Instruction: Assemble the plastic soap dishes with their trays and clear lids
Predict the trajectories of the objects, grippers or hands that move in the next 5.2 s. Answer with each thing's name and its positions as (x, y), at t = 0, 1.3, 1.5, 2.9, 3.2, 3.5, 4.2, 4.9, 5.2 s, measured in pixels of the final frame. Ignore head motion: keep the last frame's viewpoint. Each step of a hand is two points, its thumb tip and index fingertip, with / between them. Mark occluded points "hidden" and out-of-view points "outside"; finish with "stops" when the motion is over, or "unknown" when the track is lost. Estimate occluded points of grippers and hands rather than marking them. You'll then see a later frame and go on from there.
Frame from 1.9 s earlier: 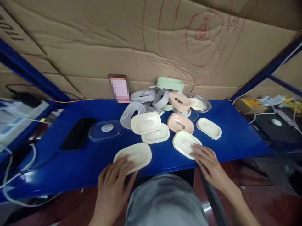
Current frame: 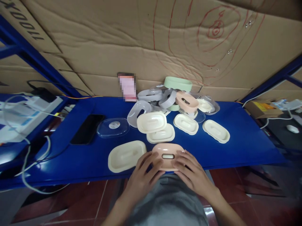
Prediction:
pink slotted soap dish: (168, 156) (166, 157) (166, 157) (174, 152) (174, 152) (170, 154) (173, 156) (223, 134) (236, 129)
cream oval tray: (127, 156) (126, 152) (125, 153) (125, 153) (125, 153) (125, 153) (125, 153) (126, 152) (150, 160)
clear lid with sticker: (113, 127) (113, 127) (113, 127) (113, 127) (111, 127) (134, 146) (173, 153) (225, 133) (237, 128)
left hand: (160, 169)/(163, 162) (129, 164)/(132, 157) (147, 171)/(152, 163) (117, 132)/(115, 118) (115, 134)/(113, 118) (138, 159)/(136, 135) (171, 167)/(176, 146) (128, 166)/(129, 153) (144, 174)/(152, 167)
right hand: (178, 171)/(172, 164) (176, 171)/(171, 165) (185, 148)/(179, 137) (181, 164)/(172, 157) (181, 164)/(173, 157) (176, 166)/(169, 156) (178, 168)/(176, 152) (225, 148)/(236, 136) (236, 136)/(245, 127)

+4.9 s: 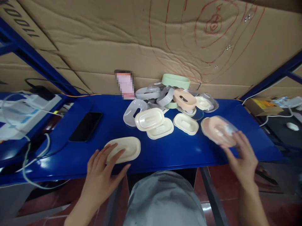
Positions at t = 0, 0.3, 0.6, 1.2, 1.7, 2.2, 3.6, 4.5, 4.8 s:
pink slotted soap dish: (219, 132) (233, 126) (230, 122) stops
cream oval tray: (123, 150) (147, 158) (163, 155) (162, 153) (161, 153) (131, 150) (135, 159) hidden hidden
clear lid with sticker: (221, 130) (234, 125) (231, 120) stops
clear lid with sticker: (198, 114) (198, 114) (198, 114) (190, 129) (184, 139) (177, 147) (174, 143) stops
grey slotted soap dish: (135, 112) (135, 112) (135, 112) (135, 112) (135, 112) (135, 112) (127, 149) (139, 146) (139, 146)
left hand: (125, 163)/(126, 151) (141, 171)/(148, 164) (157, 167)/(164, 162) (158, 163)/(161, 160) (159, 164)/(162, 157) (128, 155)/(128, 151) (109, 169)/(115, 162) (135, 158)/(138, 150) (135, 162)/(139, 154)
right hand: (222, 145)/(233, 133) (234, 133)/(242, 125) (233, 127)/(236, 120) (205, 138)/(202, 134) (189, 149)/(193, 136) (188, 156)/(181, 146) (154, 159)/(147, 157) (147, 157)/(143, 149) (148, 159)/(145, 151)

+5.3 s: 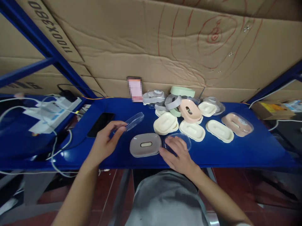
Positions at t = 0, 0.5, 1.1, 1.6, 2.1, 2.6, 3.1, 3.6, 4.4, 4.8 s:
clear lid with sticker: (179, 142) (179, 142) (179, 142) (179, 142) (177, 144) (152, 147) (149, 145) (139, 139) (132, 139) (132, 139)
grey slotted soap dish: (146, 145) (144, 145) (144, 147) (141, 153) (221, 140) (264, 147) (260, 138) stops
clear lid with sticker: (132, 123) (144, 145) (144, 145) (141, 151) (224, 139) (265, 146) (261, 136) stops
cream oval tray: (165, 122) (165, 122) (165, 122) (165, 122) (165, 122) (165, 122) (165, 122) (166, 133) (167, 147) (165, 155)
pink slotted soap dish: (190, 110) (190, 110) (190, 110) (190, 110) (190, 110) (190, 110) (190, 110) (190, 110) (189, 120) (165, 144)
left hand: (125, 127)/(127, 124) (135, 133)/(140, 132) (143, 156)/(142, 139) (138, 162)/(140, 147) (168, 161)/(171, 145) (150, 157)/(149, 149) (148, 154)/(148, 143) (141, 148)/(139, 137) (159, 158)/(161, 155) (156, 158)/(160, 150)
right hand: (163, 153)/(156, 150) (151, 161)/(145, 145) (149, 157)/(143, 141) (147, 164)/(141, 146) (218, 154)/(238, 141) (251, 150)/(273, 145) (201, 142)/(198, 131) (168, 148)/(160, 141) (191, 136)/(190, 127) (175, 160)/(167, 151)

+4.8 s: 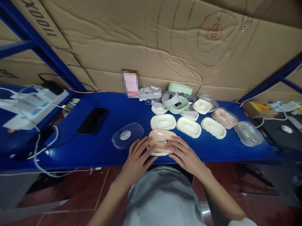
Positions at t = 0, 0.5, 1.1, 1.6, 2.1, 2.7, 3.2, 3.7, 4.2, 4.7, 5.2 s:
clear lid with sticker: (127, 136) (127, 136) (163, 142) (157, 142) (157, 142) (158, 145) (158, 146) (158, 147) (159, 146) (143, 137) (122, 124)
pink slotted soap dish: (162, 141) (160, 144) (163, 145) (158, 144) (158, 144) (159, 147) (158, 149) (158, 149) (159, 148) (143, 139) (122, 126)
left hand: (153, 155)/(157, 147) (144, 151)/(145, 143) (159, 153)/(165, 138) (152, 153)/(155, 138) (151, 154)/(153, 138) (152, 157)/(154, 141) (153, 159)/(154, 143) (153, 159)/(156, 144) (153, 158)/(157, 143) (140, 147)/(141, 134) (156, 141)/(162, 129)
right hand: (171, 157)/(164, 148) (170, 156)/(161, 149) (169, 154)/(167, 138) (165, 154)/(159, 141) (164, 155)/(161, 142) (166, 158)/(163, 146) (168, 159)/(165, 149) (168, 159)/(165, 146) (169, 159)/(164, 146) (171, 149)/(169, 134) (187, 139)/(187, 128)

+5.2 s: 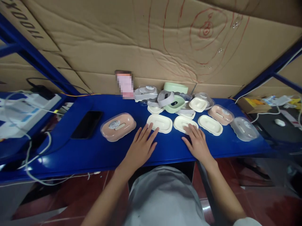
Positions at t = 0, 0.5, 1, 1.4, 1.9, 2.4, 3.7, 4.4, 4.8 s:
cream oval tray: (159, 124) (153, 140) (156, 147) hidden hidden hidden hidden hidden hidden
green slotted soap dish: (175, 104) (174, 105) (159, 133) (156, 140) (154, 142) (154, 142) (155, 144) (156, 145) (128, 132)
clear lid with sticker: hidden hidden hidden hidden hidden (187, 98) (155, 141) (156, 143) (127, 130)
cream oval tray: (185, 125) (184, 130) (184, 130) (184, 130) (184, 130) (184, 130) (184, 130) (184, 130) (170, 136)
left hand: (154, 142)/(159, 130) (149, 151)/(154, 141) (151, 152)/(146, 133) (152, 153)/(155, 142) (151, 153)/(151, 146) (151, 152)/(151, 145) (151, 155)/(148, 138) (150, 155)/(148, 139) (144, 150)/(146, 136)
right hand: (184, 138)/(184, 127) (181, 111)/(176, 105) (164, 143)/(156, 136) (160, 153)/(150, 150) (188, 113)/(186, 108) (183, 97)/(184, 96) (166, 154)/(156, 145) (166, 157)/(159, 148) (174, 140)/(168, 132)

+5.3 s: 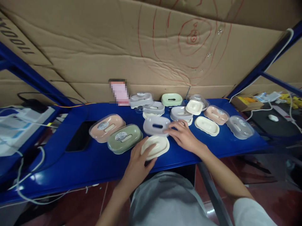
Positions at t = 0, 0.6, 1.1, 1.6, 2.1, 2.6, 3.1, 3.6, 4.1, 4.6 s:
cream oval tray: (155, 147) (155, 153) hidden hidden hidden hidden hidden hidden hidden hidden
grey slotted soap dish: (157, 126) (155, 143) (157, 144) (158, 144) (158, 143) (160, 150) (159, 148) (159, 150) (160, 142) (139, 134)
clear lid with sticker: hidden hidden hidden hidden (157, 113) (149, 122) (159, 139) (159, 147) (160, 140) (139, 132)
left hand: (153, 157)/(156, 146) (154, 156)/(154, 144) (155, 156)/(157, 147) (155, 157)/(157, 148) (155, 157)/(155, 145) (155, 162)/(156, 156) (157, 161)/(149, 140) (157, 161)/(153, 146) (154, 156)/(154, 143) (151, 152)/(151, 142)
right hand: (170, 133)/(164, 133) (169, 149)/(157, 150) (168, 151)/(159, 149) (191, 101)/(192, 93) (174, 126)/(174, 114) (153, 133)/(153, 122) (173, 144)/(165, 134) (166, 159)/(157, 149) (167, 149)/(158, 140) (157, 117)/(153, 110)

